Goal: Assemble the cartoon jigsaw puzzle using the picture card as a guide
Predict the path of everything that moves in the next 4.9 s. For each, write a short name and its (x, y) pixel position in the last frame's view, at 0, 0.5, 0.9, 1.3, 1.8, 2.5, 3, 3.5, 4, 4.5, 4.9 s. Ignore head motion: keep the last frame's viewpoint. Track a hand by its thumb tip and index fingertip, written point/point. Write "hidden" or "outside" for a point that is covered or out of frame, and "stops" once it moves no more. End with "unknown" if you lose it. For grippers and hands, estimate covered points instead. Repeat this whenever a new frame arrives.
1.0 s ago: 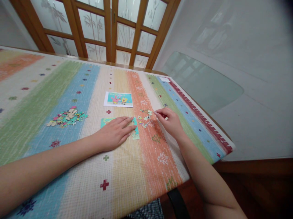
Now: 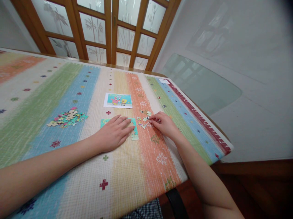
left hand: (130, 134)/(133, 128) (127, 132)/(129, 125) (114, 136)/(116, 122) stops
right hand: (150, 121)/(149, 120) (144, 129)/(143, 124) (145, 128)/(144, 125) (146, 124)/(144, 123) (152, 117)/(150, 113) (151, 115)/(151, 113) (150, 116)/(151, 116) (152, 114)/(153, 116) (153, 114)/(153, 113) (150, 113)/(150, 113) (150, 114)/(150, 114)

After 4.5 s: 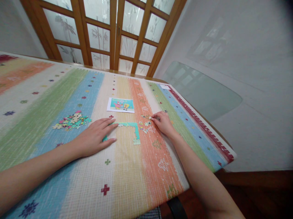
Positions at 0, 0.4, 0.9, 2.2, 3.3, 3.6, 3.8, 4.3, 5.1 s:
pale green corner puzzle piece: (151, 118) (151, 118) (142, 122) (103, 145) stops
right hand: (152, 118)/(151, 118) (151, 119)/(152, 119) (144, 121)/(143, 121) (103, 147)/(107, 143) (113, 141)/(105, 141) (112, 147)/(108, 148) (115, 140)/(110, 140) (154, 121)/(150, 122) (149, 118)/(147, 118)

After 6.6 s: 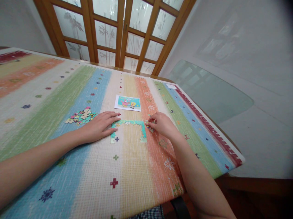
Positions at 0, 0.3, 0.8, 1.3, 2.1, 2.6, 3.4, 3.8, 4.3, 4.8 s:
pale edge puzzle piece with dark spot: hidden hidden hidden hidden hidden hidden (155, 123) (155, 123) (154, 121) (149, 122)
right hand: (148, 123)/(150, 124) (149, 123)/(149, 124) (150, 123)/(149, 123) (152, 123)/(149, 122) (154, 133)/(153, 131) (158, 131)/(156, 129) (156, 125)/(154, 123) (156, 125)/(157, 124) (155, 123)/(154, 122) (149, 123)/(149, 122)

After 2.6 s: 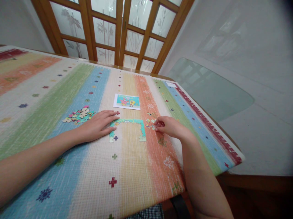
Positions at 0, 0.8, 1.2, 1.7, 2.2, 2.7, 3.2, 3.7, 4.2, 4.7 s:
pale edge puzzle piece with dark spot: hidden (155, 122) (154, 121) (154, 120) (148, 120) (116, 138) stops
left hand: (115, 128)/(120, 119) (115, 128)/(120, 119) (115, 128)/(120, 119) (115, 128)/(120, 119) (115, 128)/(120, 119) (115, 126)/(120, 119) (116, 128)/(121, 118) (116, 128)/(112, 128) (115, 127)/(113, 127) (116, 141)/(113, 127)
right hand: (157, 130)/(156, 128) (156, 124)/(153, 122) (155, 123)/(156, 123) (155, 121)/(154, 121) (148, 122)/(148, 121) (116, 137)/(115, 138) (119, 135)/(118, 137) (116, 138)/(116, 139) (115, 139)/(115, 139) (137, 117)/(136, 120)

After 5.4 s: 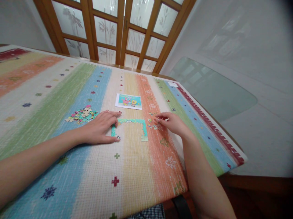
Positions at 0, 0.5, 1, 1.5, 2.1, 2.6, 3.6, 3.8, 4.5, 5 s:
pale patterned edge puzzle piece: (151, 125) (150, 126) (150, 127) (148, 125) (123, 139) stops
right hand: (158, 119)/(156, 119) (151, 127)/(152, 127) (152, 127)/(152, 127) (150, 126)/(150, 126) (127, 140)/(122, 141) (126, 140)/(121, 141) (123, 139)/(122, 140) (123, 141)/(121, 141) (123, 141)/(120, 139) (122, 141)/(119, 139)

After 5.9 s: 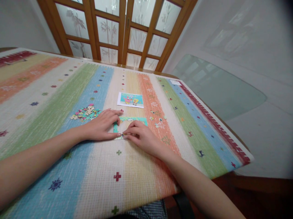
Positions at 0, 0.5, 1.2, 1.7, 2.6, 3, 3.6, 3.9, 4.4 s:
yellow-green edge puzzle piece: (152, 119) (151, 119) (152, 118) (140, 124) (127, 135) stops
right hand: (126, 135)/(123, 136) (151, 119)/(153, 118) (152, 120)/(154, 119) (143, 124)/(142, 124) (131, 134)/(126, 136) (131, 137)/(129, 135) (130, 138)/(127, 136) (131, 138)/(128, 140) (132, 141)/(127, 143)

